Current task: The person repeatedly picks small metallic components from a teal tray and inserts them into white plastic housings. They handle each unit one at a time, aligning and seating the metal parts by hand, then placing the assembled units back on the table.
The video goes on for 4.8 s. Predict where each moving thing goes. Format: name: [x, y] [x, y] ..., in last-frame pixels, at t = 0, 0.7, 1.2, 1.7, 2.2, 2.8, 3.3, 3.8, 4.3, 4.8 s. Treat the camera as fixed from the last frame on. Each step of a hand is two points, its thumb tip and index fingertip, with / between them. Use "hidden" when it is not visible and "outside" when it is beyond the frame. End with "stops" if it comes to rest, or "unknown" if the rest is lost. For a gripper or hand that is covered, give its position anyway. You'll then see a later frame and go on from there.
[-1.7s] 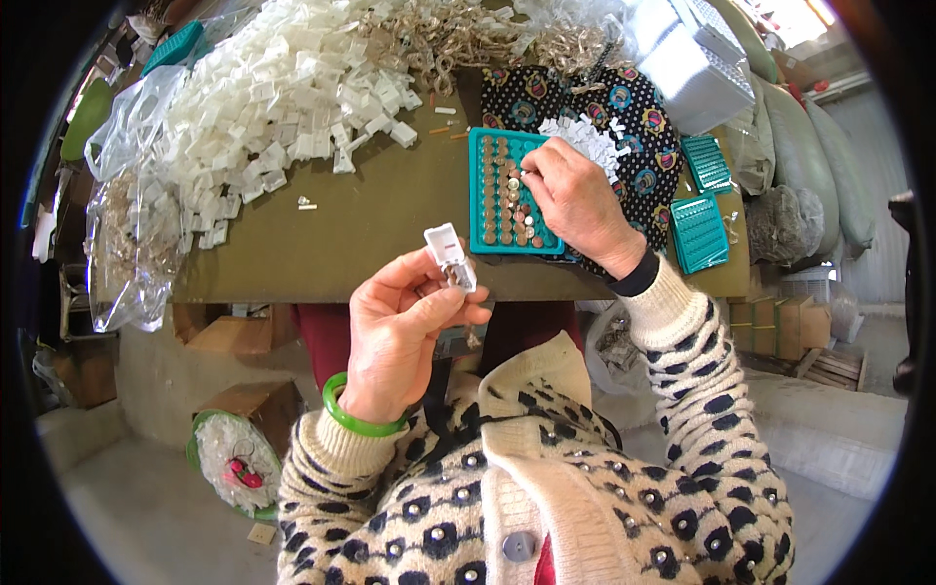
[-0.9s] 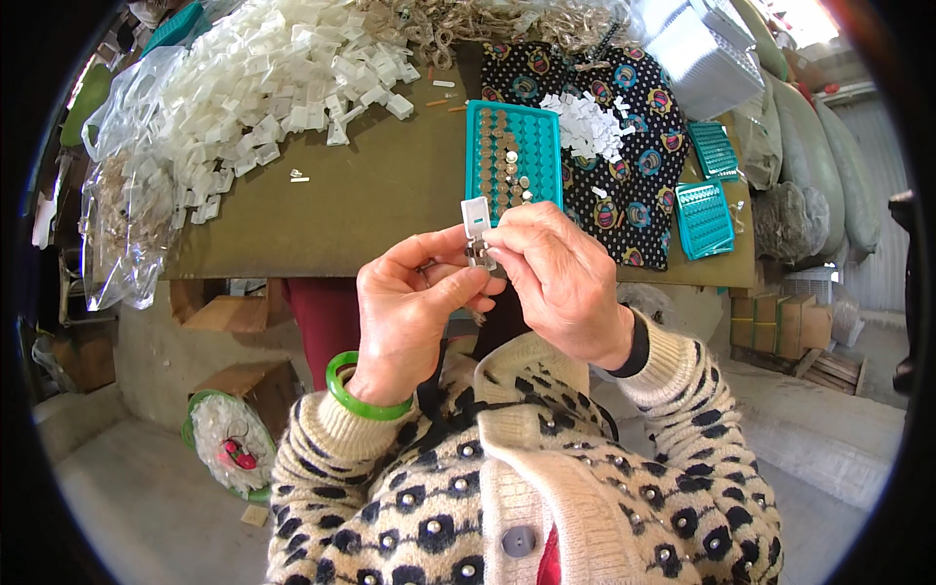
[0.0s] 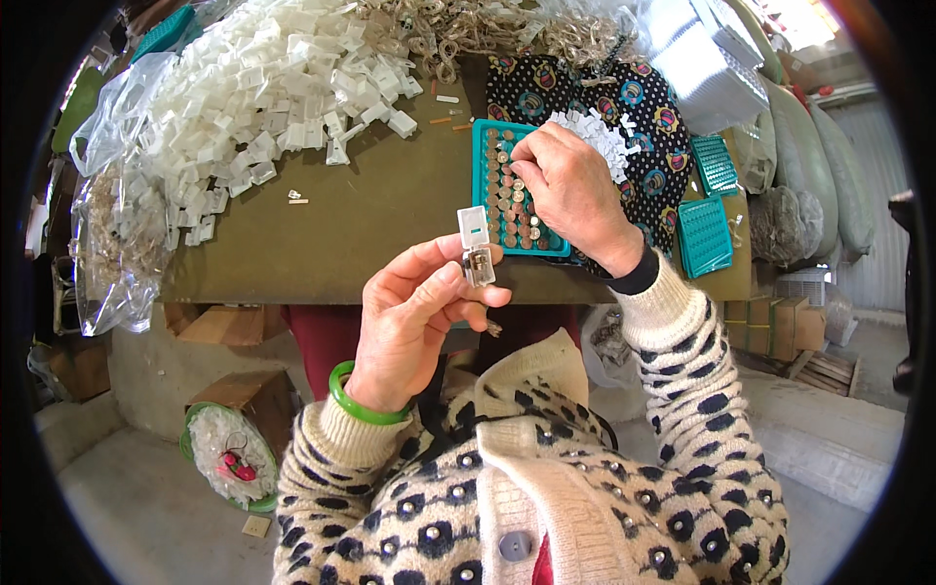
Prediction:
white hinged plastic housing: [475, 246] [491, 265] [511, 288] [508, 286] [507, 311] [511, 343] [500, 319] [502, 330] [522, 324] [502, 314]
left hand: [451, 268]/[468, 234] [474, 300]/[483, 260] [488, 323]/[496, 284] [490, 318]/[496, 283] [486, 327]/[489, 282] [493, 353]/[495, 315] [483, 316]/[489, 308] [486, 326]/[496, 315] [508, 333]/[505, 313] [486, 317]/[491, 297]
right hand: [520, 161]/[524, 157] [512, 280]/[520, 273] [522, 305]/[530, 280] [521, 271]/[504, 229] [522, 300]/[521, 304] [495, 357]/[505, 323] [488, 331]/[496, 301] [485, 335]/[495, 315] [599, 210]/[601, 199] [612, 217]/[605, 217]

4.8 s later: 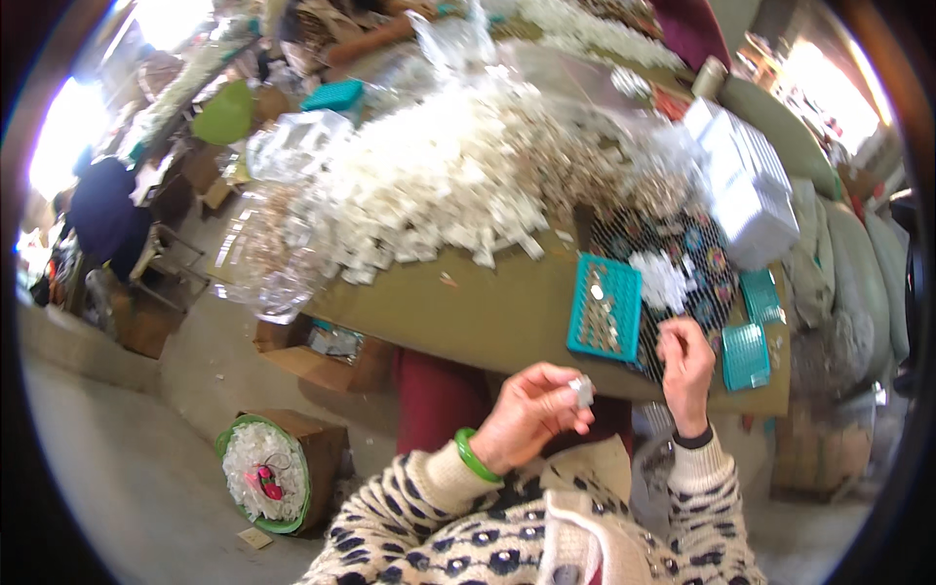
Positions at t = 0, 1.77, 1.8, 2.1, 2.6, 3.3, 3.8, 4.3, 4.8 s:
white hinged plastic housing: [581, 390] [575, 385] [575, 385] [575, 386] [575, 391] [579, 396] [572, 383] [554, 352] [555, 365]
left hand: [569, 391]/[575, 378] [559, 383]/[567, 368] [559, 383]/[567, 368] [561, 383]/[567, 367] [560, 391]/[563, 371] [564, 394]/[569, 378] [557, 376]/[568, 364] [555, 352]/[559, 338] [557, 356]/[563, 346]
right hand: [668, 334]/[663, 334] [606, 376]/[595, 370] [608, 376]/[597, 371] [605, 379]/[601, 369] [591, 390]/[591, 380] [597, 394]/[599, 392] [584, 361]/[594, 360] [560, 214]/[578, 216] [610, 196]/[613, 206]

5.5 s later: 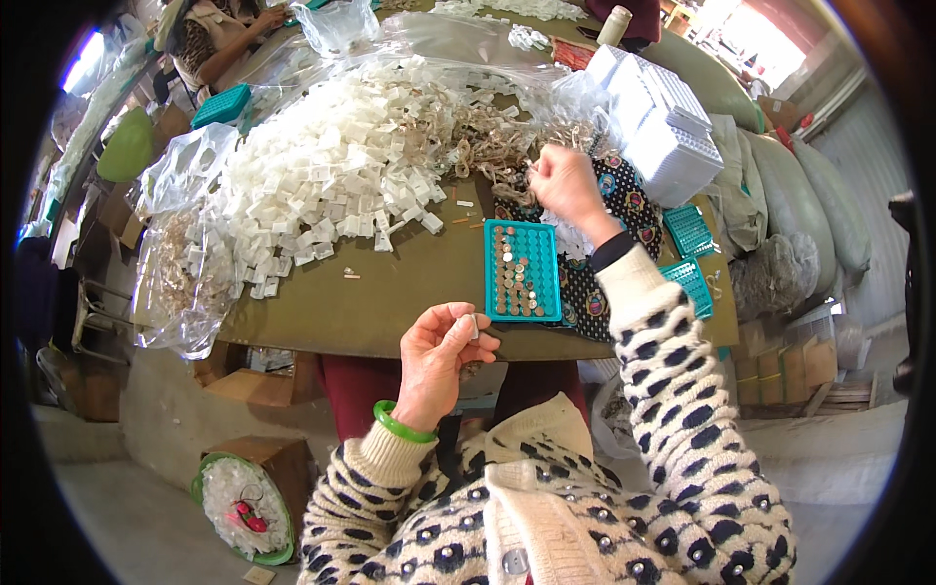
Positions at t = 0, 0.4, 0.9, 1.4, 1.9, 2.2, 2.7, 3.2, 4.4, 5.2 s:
white hinged plastic housing: [469, 326] [450, 308] [431, 320] [437, 341] [437, 353] [438, 359] [445, 359] hidden hidden hidden
small metal module with wire bundle: [529, 178] [523, 202] [506, 288] [472, 329] [480, 338] [478, 337] [478, 346] [479, 344] [493, 352] [499, 366]
left hand: [465, 318]/[470, 310] [451, 300]/[456, 287] [450, 313]/[455, 290] [461, 334]/[463, 315] [470, 346]/[466, 338] [469, 346]/[464, 342] [472, 352]/[474, 343] [477, 352]/[474, 343] [481, 358]/[482, 349] [471, 350]/[477, 363]
right hand: [532, 167]/[538, 172] [520, 195]/[532, 201] [520, 291]/[525, 285] [486, 339]/[487, 332] [507, 339]/[504, 339] [515, 338]/[509, 320] [488, 349]/[480, 333] [489, 338]/[488, 330] [503, 357]/[495, 345] [518, 372]/[514, 376]

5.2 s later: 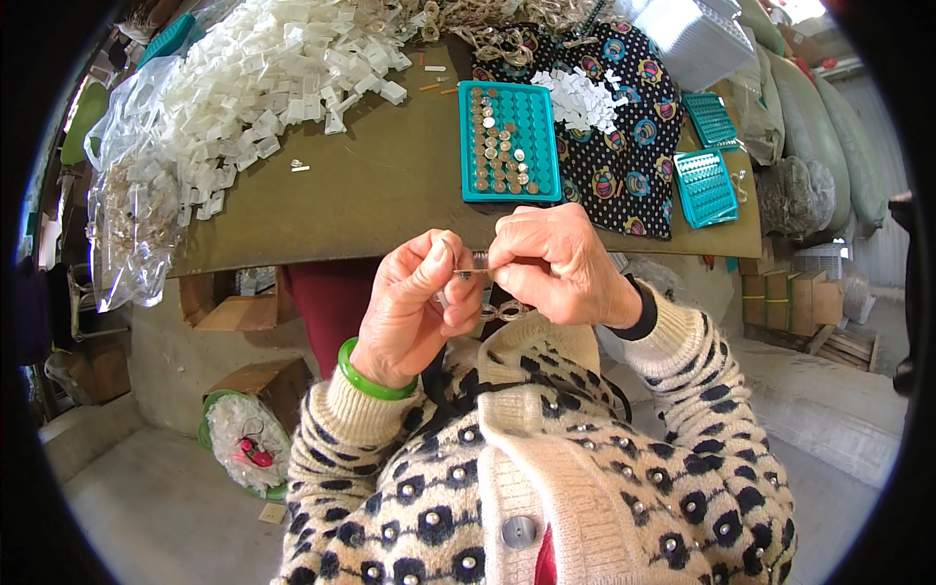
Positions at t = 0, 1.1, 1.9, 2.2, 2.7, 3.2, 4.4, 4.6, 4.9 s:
white hinged plastic housing: hidden hidden [429, 188] [435, 189] [426, 212] [436, 210] [456, 230] [444, 217] [444, 214]
small metal module with wire bundle: [480, 262] [462, 254] [483, 169] [475, 211] [465, 232] [465, 217] [469, 249] [458, 240] [459, 234]
left hand: [439, 242]/[449, 259] [354, 116]/[341, 107] [396, 198]/[401, 179] [422, 220]/[401, 155] [435, 230]/[424, 181] [438, 249]/[434, 209] [461, 274]/[451, 237] [456, 257]/[443, 229] [451, 247]/[438, 225]
right hand: [506, 269]/[501, 274] [480, 264]/[480, 255] [500, 186]/[498, 172] [486, 223]/[488, 209] [484, 247]/[484, 236] [483, 232]/[489, 226] [484, 256]/[486, 251] [482, 243]/[480, 241] [488, 243]/[484, 237]

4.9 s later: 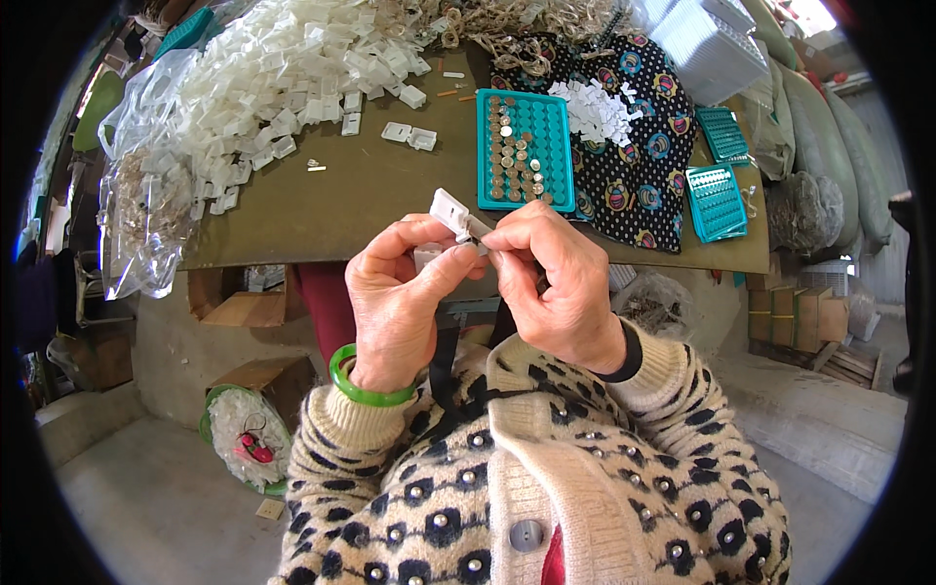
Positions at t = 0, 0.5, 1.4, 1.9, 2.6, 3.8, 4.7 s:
white hinged plastic housing: [459, 221] [454, 221] [445, 228] [441, 229] [454, 250] [479, 269] [472, 218]
left hand: [465, 254]/[453, 231] [459, 243]/[446, 231] [450, 246]/[428, 216] [445, 244]/[433, 220] [462, 250]/[440, 240] [474, 283]/[467, 271] [470, 241]/[468, 214]
right hand: [502, 251]/[499, 245] [503, 247]/[505, 245] [491, 261]/[499, 263] [492, 269]/[501, 272] [494, 255]/[497, 255] [478, 272]/[468, 259] [533, 143]/[542, 139]

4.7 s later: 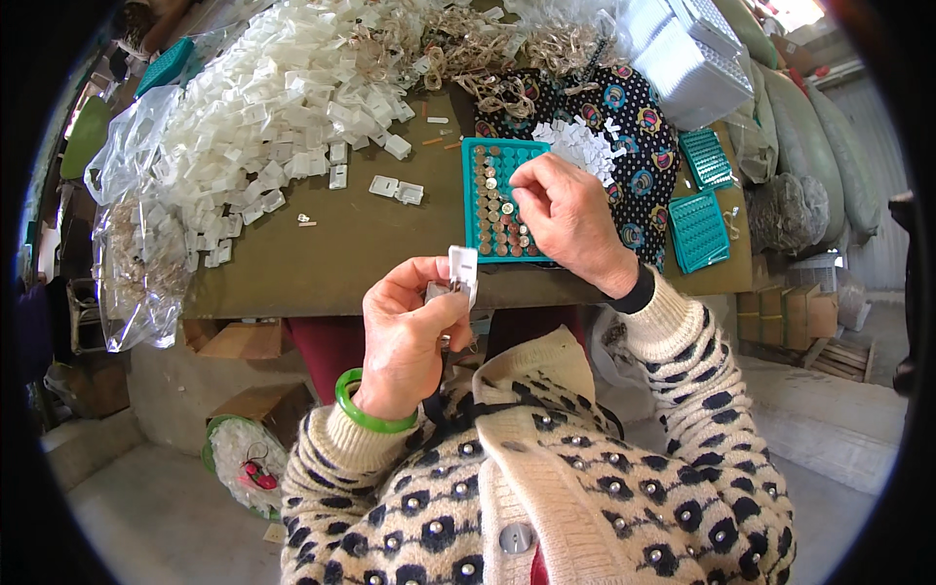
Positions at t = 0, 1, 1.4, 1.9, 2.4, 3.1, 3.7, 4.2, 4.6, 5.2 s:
white hinged plastic housing: [462, 276] [475, 244] [483, 255] [484, 267] [479, 255] [485, 254] [499, 276] [498, 297] [471, 315] [465, 340]
small metal module with wire bundle: [455, 290] [476, 265] [486, 278] [482, 286] [479, 272] [489, 278] [496, 298] [495, 311] [461, 323] hidden
left hand: [461, 299]/[458, 273] [480, 282]/[474, 244] [488, 294]/[481, 255] [487, 301]/[481, 272] [465, 278]/[471, 248] [475, 285]/[478, 250] [481, 310]/[481, 276] [478, 318]/[485, 288] [449, 327]/[454, 293] [439, 341]/[449, 323]
right hand: [518, 192]/[527, 189] [495, 280]/[500, 262] [512, 276]/[501, 259] [508, 292]/[503, 287] [518, 217]/[521, 214] [507, 266]/[512, 260] [504, 289]/[507, 256] [510, 273]/[500, 259] [480, 317]/[461, 304] [445, 350]/[447, 320]

